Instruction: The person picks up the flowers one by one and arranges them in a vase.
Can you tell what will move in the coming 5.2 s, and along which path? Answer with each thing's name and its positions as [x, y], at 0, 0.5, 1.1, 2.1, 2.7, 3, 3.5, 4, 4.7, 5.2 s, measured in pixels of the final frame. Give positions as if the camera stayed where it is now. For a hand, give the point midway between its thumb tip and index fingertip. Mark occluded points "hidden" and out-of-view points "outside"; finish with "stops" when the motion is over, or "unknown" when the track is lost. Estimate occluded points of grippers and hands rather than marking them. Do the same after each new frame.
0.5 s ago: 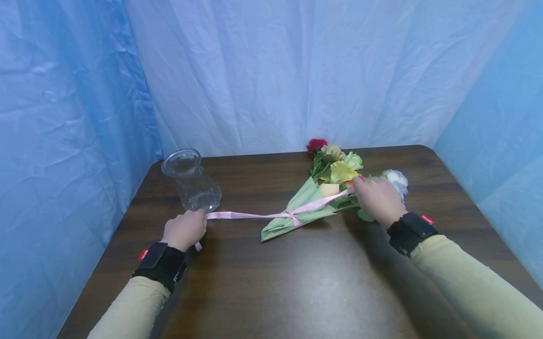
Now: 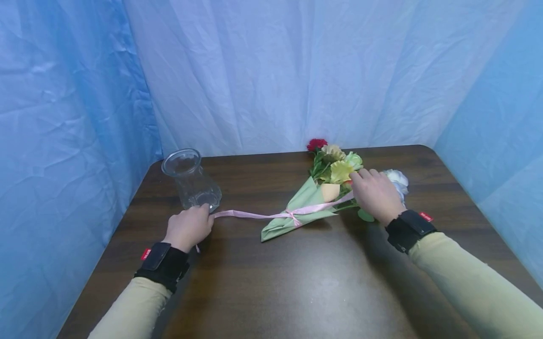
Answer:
left hand: [209, 217] [228, 207] [251, 205] [277, 206] [281, 209] [284, 210] stops
right hand: [350, 185] [341, 184] [327, 191] [307, 207] [302, 213] [300, 215] [298, 219] stops

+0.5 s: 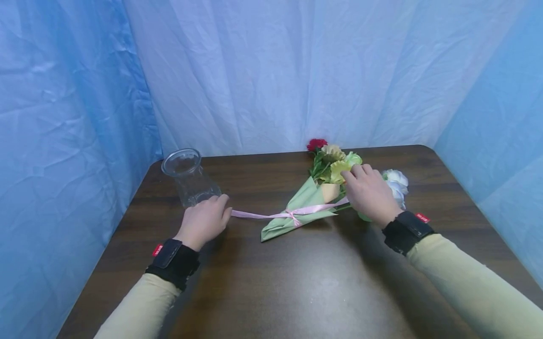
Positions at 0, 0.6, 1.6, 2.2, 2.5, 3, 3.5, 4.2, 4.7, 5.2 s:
left hand: [228, 207] [251, 205] [277, 206] [281, 209] [283, 210] [286, 213] [287, 215] [288, 214] [287, 212] [285, 209]
right hand: [341, 184] [327, 191] [307, 207] [301, 213] [300, 215] [298, 219] [297, 219] [295, 220] [295, 219] [298, 223]

